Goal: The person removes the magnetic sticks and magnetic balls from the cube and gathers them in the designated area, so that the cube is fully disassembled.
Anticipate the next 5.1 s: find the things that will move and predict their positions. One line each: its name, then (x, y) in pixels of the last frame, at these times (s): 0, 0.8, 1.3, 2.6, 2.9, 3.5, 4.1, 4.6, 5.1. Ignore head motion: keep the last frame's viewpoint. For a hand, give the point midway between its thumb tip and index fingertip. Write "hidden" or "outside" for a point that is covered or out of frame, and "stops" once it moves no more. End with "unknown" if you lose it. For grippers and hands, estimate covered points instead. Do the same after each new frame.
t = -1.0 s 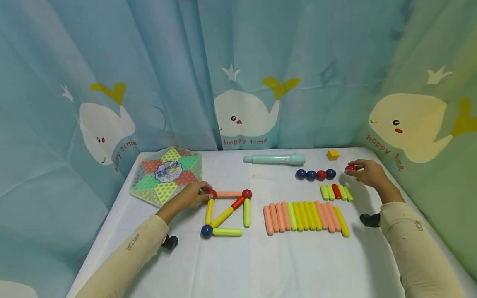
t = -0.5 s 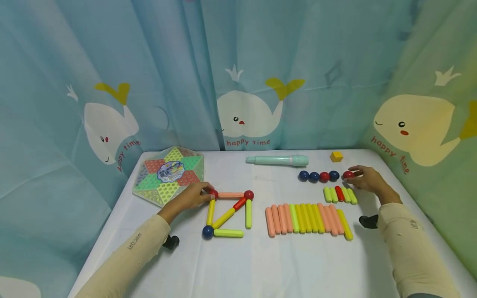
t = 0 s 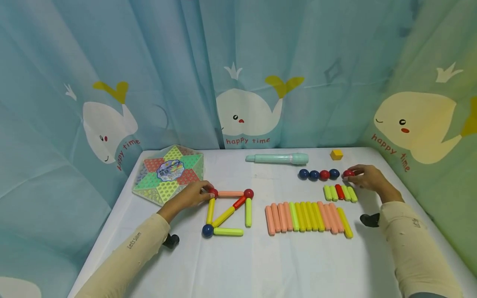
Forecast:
long lime green magnetic stick: (248, 213) (248, 213) (248, 213) (256, 210) (255, 209) (266, 212) (263, 218) stops
red magnetic ball: (248, 194) (248, 194) (248, 194) (248, 194) (248, 194) (248, 194) (248, 194) (248, 194) (235, 175)
short red magnetic stick: (239, 203) (239, 203) (239, 203) (239, 203) (239, 203) (239, 203) (239, 203) (239, 203) (233, 188)
long pink magnetic stick: (231, 194) (231, 194) (231, 194) (231, 194) (231, 194) (231, 194) (231, 194) (231, 194) (225, 184)

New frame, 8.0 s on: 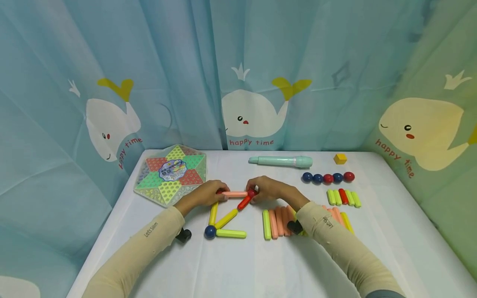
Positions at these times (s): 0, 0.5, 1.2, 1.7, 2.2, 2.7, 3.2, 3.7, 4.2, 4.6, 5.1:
red magnetic ball: (252, 193) (251, 197) (253, 196) (257, 195) (272, 195) (301, 199) (378, 201) (392, 204) (391, 197) (390, 191) (368, 176)
short red magnetic stick: (244, 203) (242, 206) (244, 201) (248, 202) (258, 198) (285, 200) (356, 195) (374, 197) (367, 200) stops
right hand: (259, 198) (257, 202) (257, 201) (262, 201) (275, 201) (299, 204) (367, 199) (390, 203) (382, 202) (387, 190) (374, 178)

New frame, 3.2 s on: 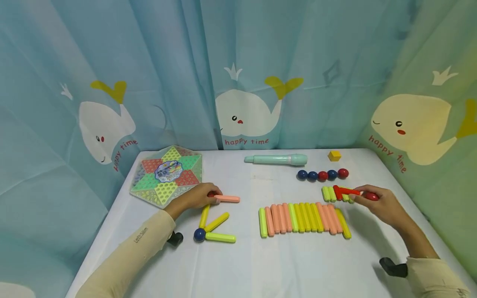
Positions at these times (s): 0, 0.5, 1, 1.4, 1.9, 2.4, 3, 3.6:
red magnetic ball: (370, 196) (385, 199) (383, 192) (382, 186) (361, 172) (357, 171) (354, 172) (354, 173)
short red magnetic stick: (350, 191) (368, 193) (361, 196) stops
right hand: (360, 195) (383, 198) (375, 197) (380, 185) (367, 174) (364, 172) (363, 174) unknown

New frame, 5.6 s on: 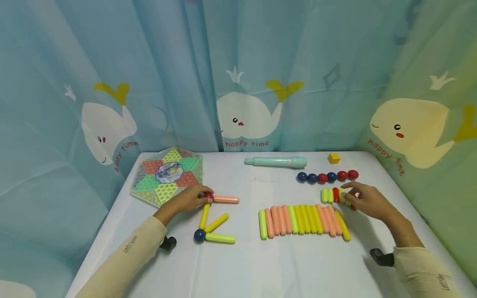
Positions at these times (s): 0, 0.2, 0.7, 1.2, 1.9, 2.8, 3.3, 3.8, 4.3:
long pink magnetic stick: (226, 199) (226, 199) (220, 199) (223, 199) (260, 209) (254, 221) stops
right hand: (347, 194) (291, 194) (230, 201) (232, 201) (262, 205) (261, 214) (254, 212) (219, 238) (219, 228)

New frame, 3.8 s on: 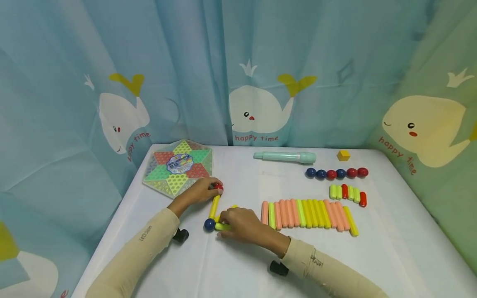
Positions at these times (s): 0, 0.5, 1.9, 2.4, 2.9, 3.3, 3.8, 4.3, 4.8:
long yellow magnetic stick: (232, 209) (222, 215) (257, 211) stops
red magnetic ball: (219, 187) (219, 187) (218, 188) (219, 190) (218, 191) (218, 191) (220, 190) (245, 179) (299, 165)
left hand: (232, 189) (232, 189) (232, 190) (231, 190) (224, 188) (222, 217) (223, 221) stops
right hand: (228, 229) (228, 219) (261, 204) (267, 203) (264, 199) (232, 193) (226, 195) (250, 181) (304, 168)

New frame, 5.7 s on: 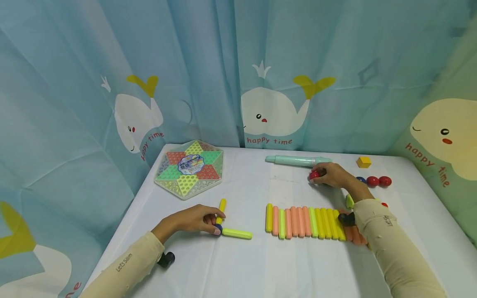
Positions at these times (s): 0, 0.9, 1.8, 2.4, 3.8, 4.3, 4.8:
long yellow magnetic stick: (221, 210) (221, 210) (225, 214) (245, 188) (265, 211) (262, 219) (262, 219)
right hand: (321, 177) (263, 188) (235, 216) (255, 191) (267, 205) (270, 211) (271, 207)

